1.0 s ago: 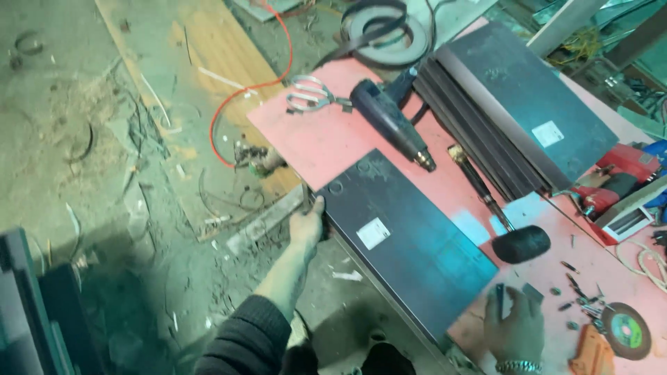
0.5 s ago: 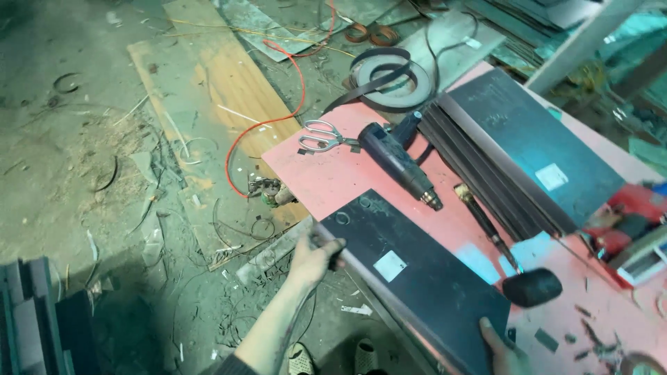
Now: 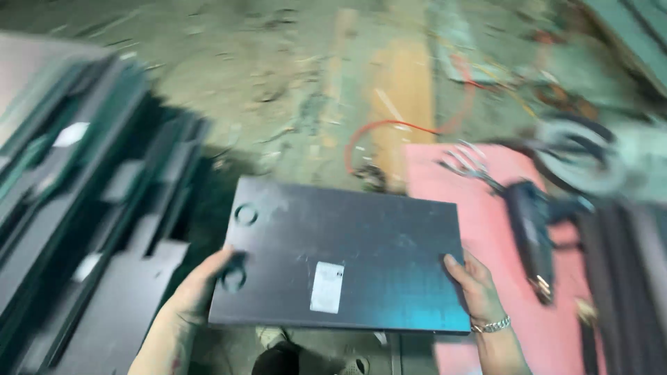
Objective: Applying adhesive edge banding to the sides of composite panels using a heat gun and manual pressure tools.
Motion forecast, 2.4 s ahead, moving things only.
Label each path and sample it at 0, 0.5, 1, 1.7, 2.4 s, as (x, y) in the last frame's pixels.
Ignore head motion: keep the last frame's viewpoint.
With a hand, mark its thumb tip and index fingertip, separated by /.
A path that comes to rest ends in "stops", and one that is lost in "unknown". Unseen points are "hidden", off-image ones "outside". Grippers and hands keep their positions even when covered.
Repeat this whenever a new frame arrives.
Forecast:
dark gray panel with two round holes and a white label: (342, 256) (4, 372) outside outside outside
left hand: (231, 248)/(254, 250) outside outside outside outside
right hand: (447, 258)/(438, 242) (70, 250)/(64, 249) outside outside outside

